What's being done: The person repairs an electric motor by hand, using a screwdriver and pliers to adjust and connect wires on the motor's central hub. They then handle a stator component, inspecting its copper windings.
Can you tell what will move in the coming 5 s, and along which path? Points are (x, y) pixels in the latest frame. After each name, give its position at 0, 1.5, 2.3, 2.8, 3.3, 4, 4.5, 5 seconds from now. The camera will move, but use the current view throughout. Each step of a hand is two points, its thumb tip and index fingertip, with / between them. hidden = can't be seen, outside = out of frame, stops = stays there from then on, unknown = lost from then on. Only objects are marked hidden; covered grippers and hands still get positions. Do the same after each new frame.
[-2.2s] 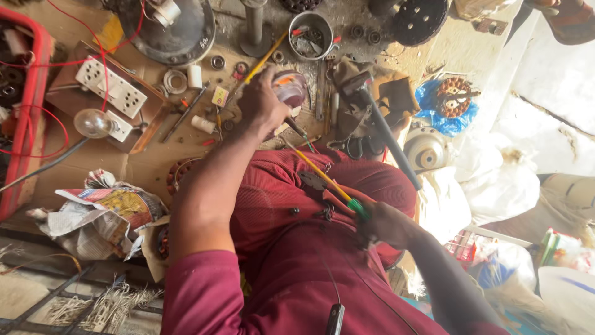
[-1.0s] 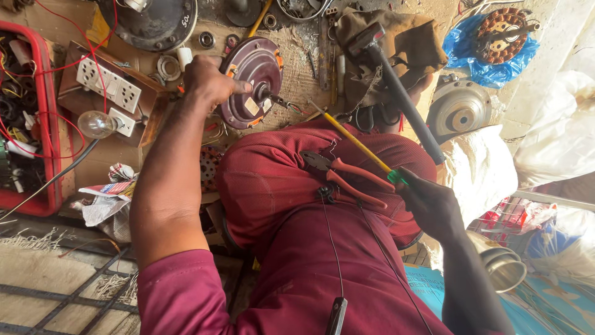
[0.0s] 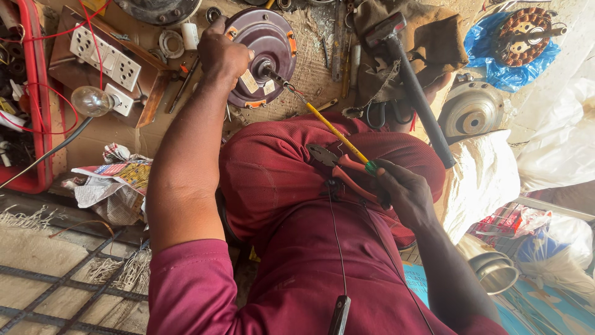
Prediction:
maroon round fan motor with shaft and wires: (259, 58) (254, 75) (257, 61) (262, 65) (256, 67) (256, 57) (253, 60) (250, 64)
long yellow screwdriver with green handle: (340, 137) (338, 134) (343, 129) (332, 139) (329, 138) (334, 124) (321, 140) (329, 127)
left hand: (246, 50)/(220, 19) (235, 69)/(212, 36) (236, 55)/(220, 12) (247, 51)/(233, 30) (240, 50)/(219, 32) (239, 57)/(210, 45) unknown
right hand: (381, 170)/(374, 162) (372, 164)/(370, 152) (377, 175)/(379, 148) (382, 194)/(380, 183) (380, 191)/(362, 178) (372, 175)/(373, 167) (357, 197)/(360, 190) (378, 182)/(366, 170)

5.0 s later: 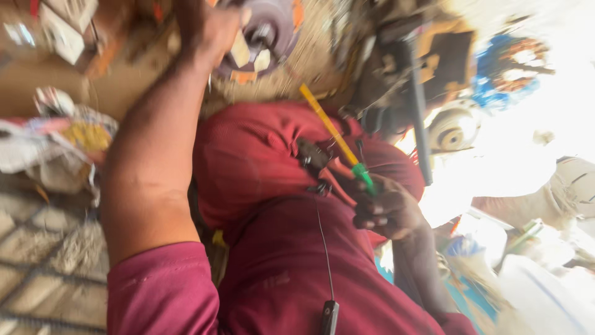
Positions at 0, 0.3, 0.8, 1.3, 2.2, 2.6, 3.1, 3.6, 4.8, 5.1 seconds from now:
maroon round fan motor with shaft and wires: (249, 31) (247, 33) (250, 27) (254, 34) (255, 19) (255, 24) (252, 31) (253, 33) (257, 26) (276, 32)
long yellow screwdriver with green handle: (332, 128) (336, 136) (330, 131) (341, 124) (313, 128) (314, 119) (319, 132) (324, 152) (311, 133) (408, 97)
right hand: (375, 201)/(363, 185) (370, 176)/(372, 157) (372, 172)/(374, 154) (378, 170)/(379, 151) (335, 212)/(328, 183) (342, 216)/(324, 166) (367, 207)/(354, 187) (356, 196)/(361, 171) (346, 200)/(341, 190) (422, 169)/(428, 160)

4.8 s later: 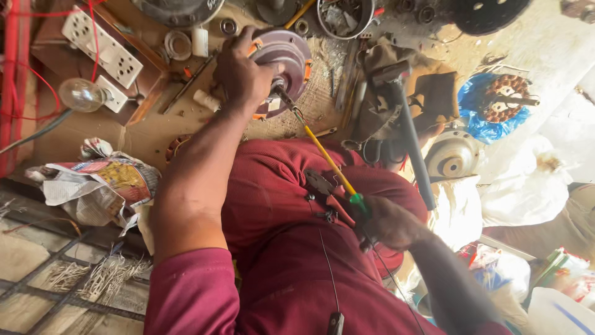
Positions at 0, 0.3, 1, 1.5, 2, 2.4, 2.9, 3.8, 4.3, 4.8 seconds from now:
maroon round fan motor with shaft and wires: (278, 72) (294, 76) (286, 94) (285, 93) (286, 96) (288, 99) (305, 84) (301, 83) (295, 89) (282, 76)
long yellow screwdriver with green handle: (331, 162) (411, 130) (425, 73) (425, 73) (425, 73) (425, 73) (425, 73) (425, 73) (425, 73) (425, 48)
left hand: (281, 63)/(255, 28) (303, 91)/(283, 54) (302, 103)/(250, 75) (304, 106)/(253, 86) (301, 109)/(252, 89) (300, 109)/(260, 86) (290, 91)/(274, 92) (288, 103)/(267, 98) (283, 90)/(264, 88) (284, 78)/(258, 47)
right hand: (359, 221)/(353, 212) (425, 191)/(430, 183) (356, 79)/(354, 71) (315, 64)/(324, 76) (317, 71)/(321, 67) (318, 76)/(319, 73) (319, 93)/(319, 77) (328, 81)/(336, 74) (326, 103)/(331, 93) (387, 99)/(391, 95)

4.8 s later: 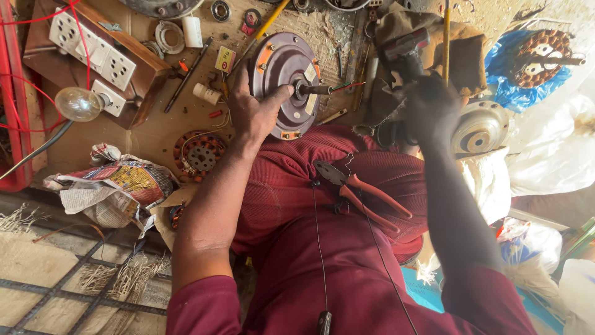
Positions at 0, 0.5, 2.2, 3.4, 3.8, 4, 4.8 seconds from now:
maroon round fan motor with shaft and wires: (285, 87) (288, 83) (312, 66) (310, 77) (311, 59) (309, 69) (310, 65)
long yellow screwdriver with green handle: (446, 51) (478, 71) hidden (418, 12) stops
brown cloth rag: (428, 61) (428, 61) (428, 61) (386, 88) (385, 65) (379, 66) (379, 63)
left hand: (288, 89)/(258, 58) (292, 89)/(259, 56) (307, 64)/(294, 33) (321, 77)/(279, 32) (326, 60)/(293, 16) (328, 57)/(302, 11) (322, 55)/(293, 9)
right hand: (406, 98)/(410, 93) (444, 119)/(450, 112) (452, 74)/(464, 81) (318, 141)/(331, 91) (313, 138)/(336, 78) (313, 128)/(335, 68) (316, 134)/(332, 89)

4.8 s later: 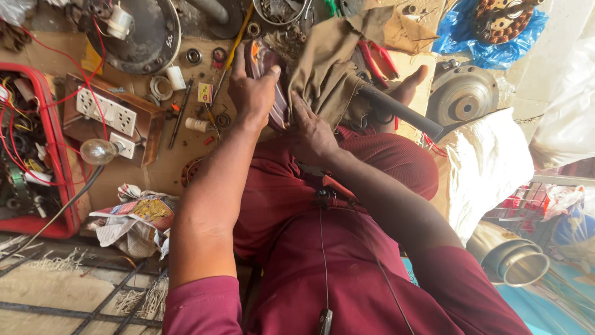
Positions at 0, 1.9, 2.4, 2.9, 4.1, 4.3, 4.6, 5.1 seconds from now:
maroon round fan motor with shaft and wires: (270, 82) (271, 87) (270, 86) (270, 88) (266, 103) (271, 121) (277, 126) (269, 128)
brown cloth rag: (333, 63) (390, 32) (403, 29) stops
left hand: (276, 71)/(241, 43) (278, 79)/(248, 47) (280, 86)/(250, 46) (280, 86)/(248, 46) (267, 99)/(225, 82) (270, 121)/(238, 123) (281, 133)/(251, 137) (277, 109)/(271, 104)
right hand: (297, 140)/(298, 97) (430, 38)/(459, 15) (311, 102)/(313, 92) (340, 71)/(332, 84) (307, 110)/(304, 109) (303, 112)/(300, 105) (294, 120)/(301, 106) (292, 122)/(300, 103)

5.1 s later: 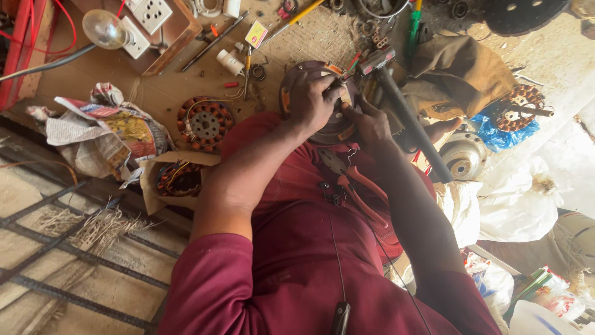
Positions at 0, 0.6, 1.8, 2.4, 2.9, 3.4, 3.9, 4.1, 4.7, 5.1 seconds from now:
maroon round fan motor with shaft and wires: (319, 101) (322, 103) (323, 106) (325, 108) stops
left hand: (343, 88)/(338, 80) (344, 91)/(340, 86) (339, 100)/(337, 92) (338, 102)/(337, 95) (338, 105)/(338, 98) (340, 108)/(338, 94) (343, 110)/(338, 95) (343, 112)/(339, 96) stops
right hand: (345, 108)/(354, 94) (347, 113)/(361, 97) (350, 86)/(360, 78) (358, 96)/(360, 77) (352, 91)/(347, 92) (354, 117)/(355, 110) (350, 99)/(356, 75) (346, 94)/(347, 87) (359, 91)/(355, 92) (353, 108)/(353, 103)

